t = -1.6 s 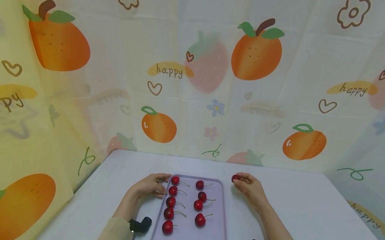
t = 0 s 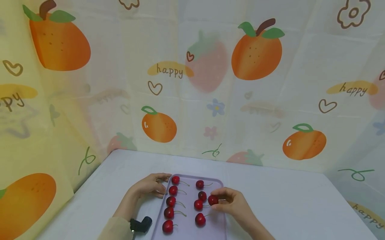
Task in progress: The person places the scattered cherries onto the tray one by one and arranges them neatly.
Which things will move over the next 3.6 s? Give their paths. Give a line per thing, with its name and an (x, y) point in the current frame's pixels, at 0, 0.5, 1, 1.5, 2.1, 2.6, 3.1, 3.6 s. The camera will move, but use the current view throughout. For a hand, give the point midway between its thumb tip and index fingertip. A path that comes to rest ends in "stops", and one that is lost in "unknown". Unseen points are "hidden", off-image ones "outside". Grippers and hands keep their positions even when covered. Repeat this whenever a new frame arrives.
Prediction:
red cherry with stem: (213, 200) (205, 214) (202, 224) (199, 231) (201, 234) stops
right hand: (207, 199) (199, 212) (196, 221) (194, 229) (196, 231) (197, 231) (199, 226) unknown

